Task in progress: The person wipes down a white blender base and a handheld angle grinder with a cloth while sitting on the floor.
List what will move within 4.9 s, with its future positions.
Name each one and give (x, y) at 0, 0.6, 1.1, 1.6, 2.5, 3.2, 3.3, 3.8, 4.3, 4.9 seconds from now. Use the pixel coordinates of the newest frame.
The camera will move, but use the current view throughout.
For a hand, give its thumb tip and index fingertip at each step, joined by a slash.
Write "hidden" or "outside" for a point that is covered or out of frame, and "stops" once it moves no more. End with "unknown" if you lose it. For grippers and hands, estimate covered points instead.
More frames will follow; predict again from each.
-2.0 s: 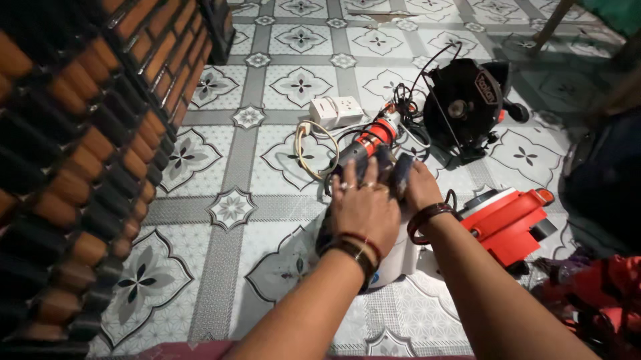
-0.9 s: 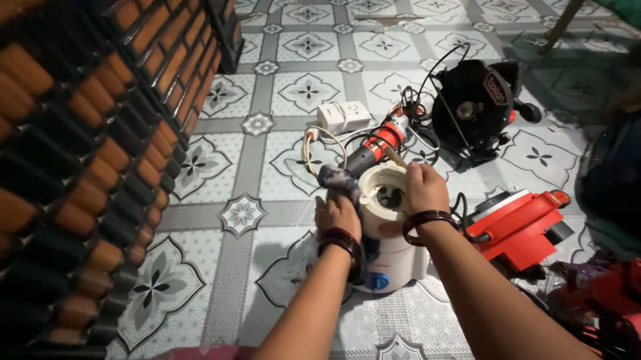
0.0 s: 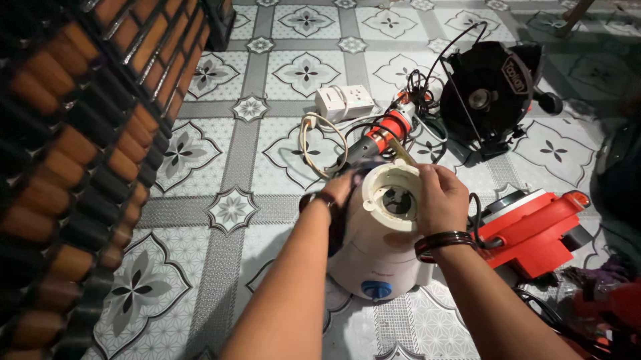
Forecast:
white blender base: (383, 238) (390, 266) (382, 239) (378, 242) (383, 244) (386, 240) (390, 240) (395, 273) (379, 240) (389, 241)
dark blue floral cloth: (349, 195) (422, 180) (390, 163) (343, 221) (393, 178) (354, 244) (356, 237) (419, 207) (354, 216) (347, 240)
left hand: (353, 177)/(356, 169) (404, 171)/(391, 163) (387, 144)/(386, 161) (338, 208)/(336, 204) (386, 159)/(393, 166) (344, 194)/(345, 190) (338, 209)/(339, 195) (407, 178)/(406, 161) (366, 176)/(374, 173) (345, 203)/(342, 198)
right hand: (428, 168)/(416, 168) (420, 174)/(414, 158) (428, 169)/(421, 169) (423, 171)/(414, 170) (432, 173)/(430, 166) (423, 170)/(418, 168) (424, 170)/(419, 168) (401, 188)/(408, 182) (424, 173)/(419, 170) (427, 173)/(420, 170)

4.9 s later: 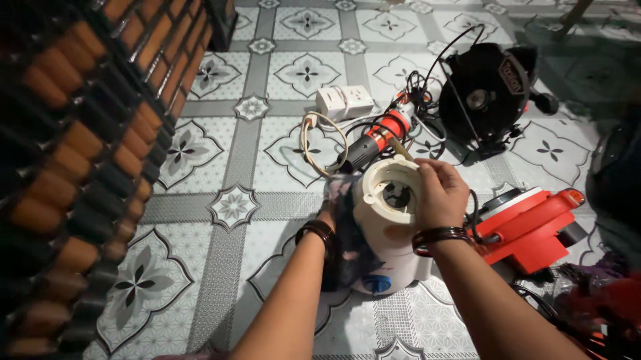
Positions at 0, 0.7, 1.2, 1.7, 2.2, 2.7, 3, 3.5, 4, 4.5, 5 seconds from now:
white blender base: (388, 232) (394, 263) (382, 259) (391, 262) (388, 244) (394, 246) (393, 244) (386, 253) (389, 246) (383, 245) (385, 237)
dark blue floral cloth: (347, 235) (421, 199) (384, 198) (395, 206) (469, 164) (422, 233) (422, 217) (410, 163) (387, 150) (391, 189) (397, 193)
left hand: (345, 198)/(342, 194) (423, 157)/(405, 164) (382, 150)/(373, 163) (377, 177)/(364, 178) (398, 123)/(398, 129) (396, 143)/(385, 160) (395, 144)/(381, 143) (394, 146)/(380, 161) (375, 138)/(373, 154) (371, 135)/(363, 145) (365, 134)/(368, 146)
right hand: (425, 166)/(419, 163) (403, 177)/(413, 166) (428, 171)/(417, 166) (429, 166)/(427, 163) (515, 134)/(515, 121) (393, 165)/(403, 156) (390, 138)/(392, 145) (406, 183)/(411, 167) (385, 164)/(390, 153) (382, 204)/(382, 182) (395, 175)/(405, 188)

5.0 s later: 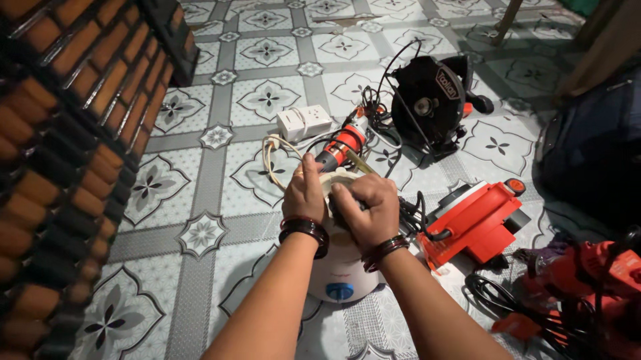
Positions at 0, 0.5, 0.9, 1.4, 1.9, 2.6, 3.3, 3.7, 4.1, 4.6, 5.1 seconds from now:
white blender base: (343, 250) (351, 251) (356, 246) (358, 245) (350, 258) (355, 241) (355, 254) (359, 240) (359, 242) (358, 243) (355, 249)
dark blue floral cloth: (343, 208) (379, 198) (390, 241) (392, 242) (373, 209) (373, 194) (373, 178) (388, 221) (397, 249) (397, 220) (370, 162)
left hand: (308, 157)/(319, 167) (351, 171)/(330, 172) (370, 188)/(349, 173) (365, 178)/(350, 171) (355, 177)/(345, 174) (357, 175)/(345, 174) (350, 176)/(334, 158) (349, 184)/(328, 157) (348, 184)/(333, 167) stops
right hand: (338, 192)/(350, 202) (410, 148)/(383, 161) (361, 177)/(353, 164) (390, 209)/(392, 212) (379, 172)/(373, 166) (383, 202)/(371, 205) (373, 163)/(366, 155) (339, 161)/(330, 167) (361, 193)/(352, 190) (394, 220)/(399, 228) (368, 162)/(365, 154)

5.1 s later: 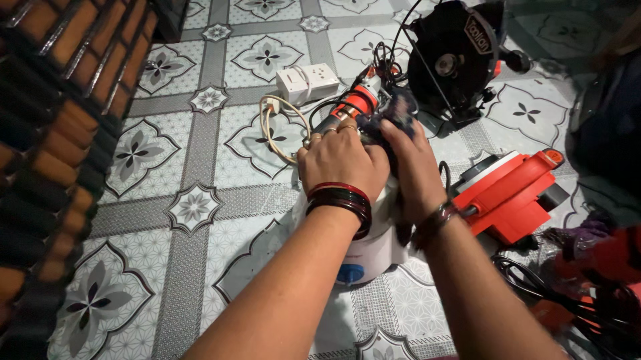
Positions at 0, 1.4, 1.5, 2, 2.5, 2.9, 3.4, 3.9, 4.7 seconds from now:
dark blue floral cloth: (393, 125) (406, 196) (398, 149) (413, 243) (400, 231) (381, 115) (415, 257) (402, 211) (415, 248)
left hand: (367, 147)/(348, 131) (364, 146)/(349, 132) (363, 147)/(345, 129) (365, 149)/(357, 130) (365, 144)/(361, 131) (367, 144)/(349, 120) (368, 149)/(355, 130) (365, 147)/(356, 129) (369, 152)/(363, 135)
right hand: (392, 124)/(387, 116) (412, 166)/(411, 157) (397, 138)/(394, 126) (385, 181)/(380, 167) (415, 196)/(411, 201) (389, 131)/(380, 119) (399, 181)/(392, 175) (429, 180)/(412, 183) (386, 183)/(382, 171)

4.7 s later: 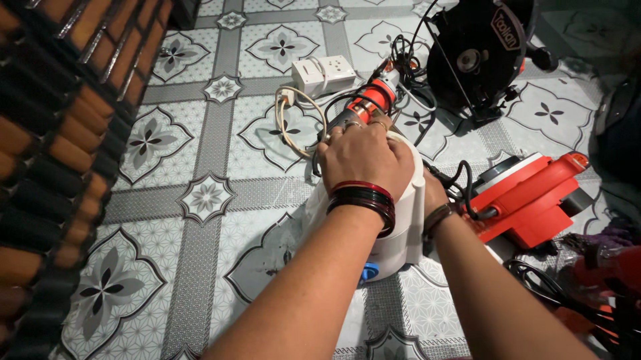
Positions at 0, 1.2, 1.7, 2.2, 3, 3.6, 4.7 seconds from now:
dark blue floral cloth: (428, 245) (426, 250) (412, 229) (423, 167) (413, 247) (434, 176) (425, 234)
left hand: (390, 144)/(383, 127) (388, 138)/(372, 123) (388, 138)/(378, 133) (387, 139)/(372, 117) (388, 138)/(376, 129) (409, 106)/(349, 73) (393, 135)/(380, 121)
right hand: (400, 178)/(396, 166) (417, 170)/(405, 164) (435, 201)/(437, 189) (394, 119)/(379, 114) (422, 200)/(409, 206) (390, 103)/(369, 106) (420, 218)/(417, 216)

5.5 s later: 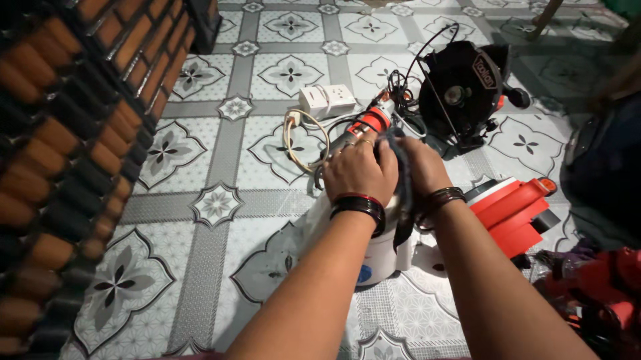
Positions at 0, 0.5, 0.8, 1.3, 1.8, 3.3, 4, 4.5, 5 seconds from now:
white blender base: (383, 238) (352, 233) (368, 235) (353, 227) (344, 249) (323, 226) (332, 224) (343, 224) (347, 221)
dark blue floral cloth: (403, 190) (402, 187) (380, 178) (391, 183) (342, 173) (380, 191) (347, 176) (362, 159) (369, 157)
left hand: (385, 145)/(371, 136) (384, 135)/(372, 134) (349, 172)/(338, 148) (317, 187)/(330, 165) (305, 175)/(326, 167) (368, 231)/(334, 171) (373, 226)/(341, 182) (355, 206)/(328, 171) (320, 172)/(303, 167)
right hand: (402, 145)/(397, 148) (407, 186)/(412, 164) (374, 141)/(382, 138) (393, 175)/(400, 159) (337, 203)/(331, 179) (365, 143)/(375, 134) (336, 151)/(361, 122) (362, 147)/(394, 107) (331, 195)/(328, 178)

